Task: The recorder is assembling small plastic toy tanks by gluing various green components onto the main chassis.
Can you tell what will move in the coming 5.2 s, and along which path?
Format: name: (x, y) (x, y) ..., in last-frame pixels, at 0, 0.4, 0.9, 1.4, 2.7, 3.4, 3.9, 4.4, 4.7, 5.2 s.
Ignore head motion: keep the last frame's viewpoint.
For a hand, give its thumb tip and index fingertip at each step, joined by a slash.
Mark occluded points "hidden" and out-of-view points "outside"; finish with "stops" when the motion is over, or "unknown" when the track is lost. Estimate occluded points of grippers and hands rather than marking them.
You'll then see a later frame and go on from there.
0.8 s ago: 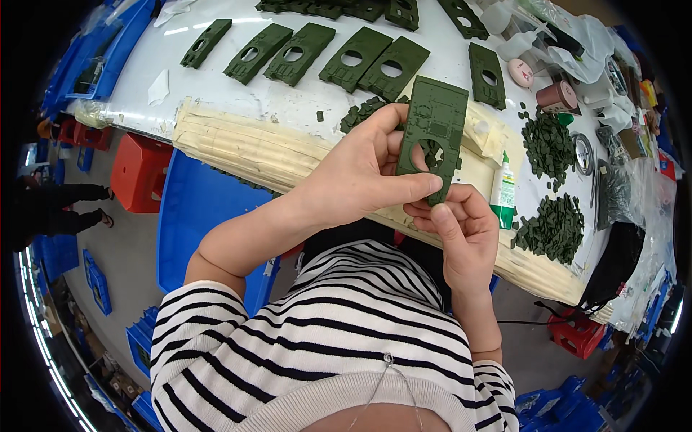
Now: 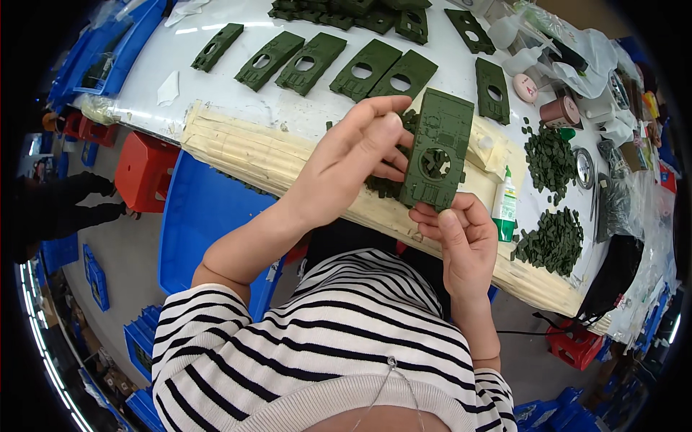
green toy tank chassis: (438, 149) (376, 136) (250, 42) (261, 47) (249, 52) stops
green toy tank chassis: (217, 46) (217, 46) (217, 46) (217, 46) (409, 185) (398, 180) (403, 175) (384, 166) (376, 161) (400, 185)
left hand: (389, 116)/(408, 103) (381, 172)/(336, 78) (255, 56)/(236, 29) (258, 53)/(244, 36) (379, 223)/(388, 113) (410, 219)/(418, 139) (416, 212)/(423, 140) (404, 202)/(402, 125) (403, 203)/(396, 121) (412, 220)/(408, 147)
right hand: (440, 212)/(434, 199) (366, 211)/(374, 187) (393, 240)/(395, 211) (398, 242)/(398, 214) (420, 232)/(454, 173) (555, 184)/(557, 175) (561, 185)/(564, 173) (569, 213)/(570, 195) (554, 239)/(558, 225) (482, 208)/(482, 187)

